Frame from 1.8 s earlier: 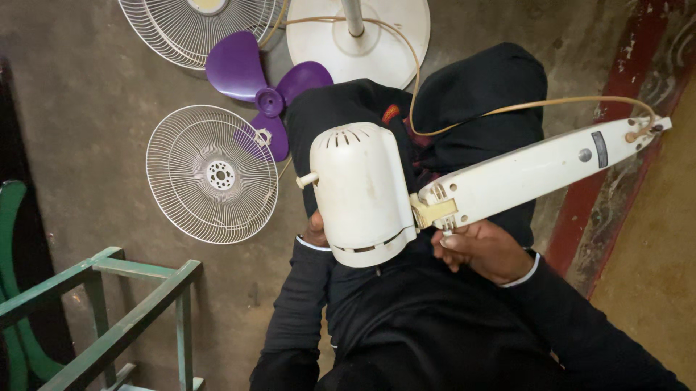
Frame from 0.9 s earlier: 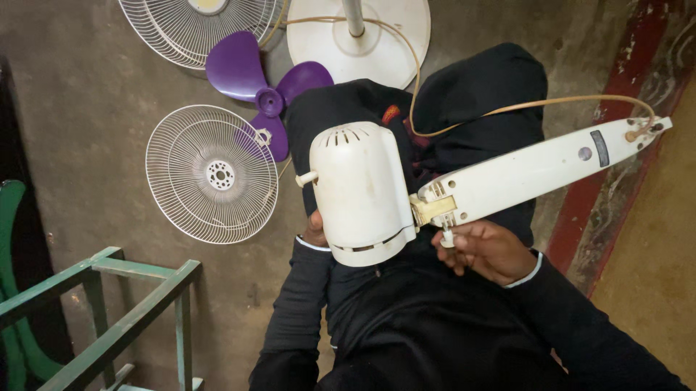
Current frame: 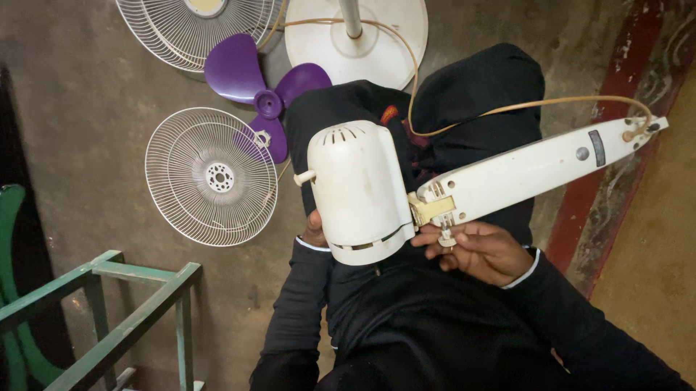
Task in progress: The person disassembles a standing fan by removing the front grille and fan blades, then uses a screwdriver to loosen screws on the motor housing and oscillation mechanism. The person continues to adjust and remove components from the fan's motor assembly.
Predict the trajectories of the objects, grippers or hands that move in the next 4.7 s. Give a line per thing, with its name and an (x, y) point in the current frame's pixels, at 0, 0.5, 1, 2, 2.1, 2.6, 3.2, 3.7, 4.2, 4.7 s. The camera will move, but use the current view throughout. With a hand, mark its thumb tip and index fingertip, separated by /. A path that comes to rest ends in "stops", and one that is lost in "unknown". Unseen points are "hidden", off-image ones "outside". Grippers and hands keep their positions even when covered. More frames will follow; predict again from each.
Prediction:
white fan motor and neck assembly: (418, 190) (416, 192) (417, 191) (416, 191) (417, 192) (417, 194) (404, 200) stops
white knob bolt: (447, 238) (445, 239) (447, 237) (446, 238) (445, 240) (445, 242) (433, 245) stops
left hand: (314, 216)/(352, 187) (312, 218)/(350, 187) (312, 217)/(350, 186) (312, 215)/(352, 190) (313, 216)/(353, 191) (311, 216)/(349, 192) (298, 227)/(334, 196) (302, 222)/(341, 194) stops
right hand: (460, 236)/(433, 231) (456, 242)/(436, 230) (460, 241)/(430, 232) (459, 245)/(433, 242) (460, 242)/(435, 242) (458, 245)/(434, 245) (436, 252)/(421, 255) (443, 247)/(426, 250) (442, 248)/(425, 250) (439, 252)/(426, 258)

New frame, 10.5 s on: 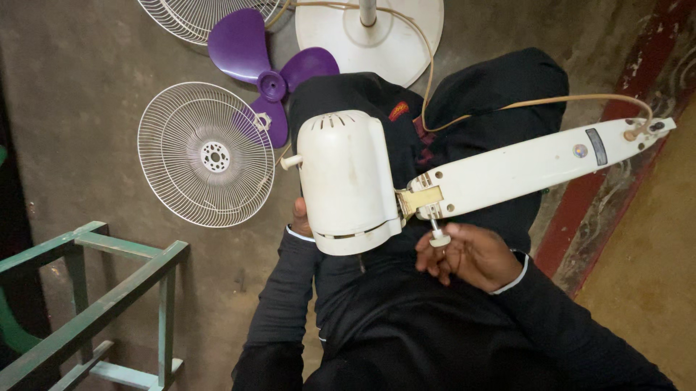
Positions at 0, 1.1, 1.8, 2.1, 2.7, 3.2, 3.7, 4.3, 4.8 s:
right hand: (450, 227)/(424, 245) (441, 246)/(426, 246) (422, 253)/(438, 241) (448, 229)/(422, 243) (441, 235)/(423, 249) (443, 234)/(427, 246) (446, 239)/(423, 239) (447, 242)/(427, 241) (438, 245)/(428, 236)

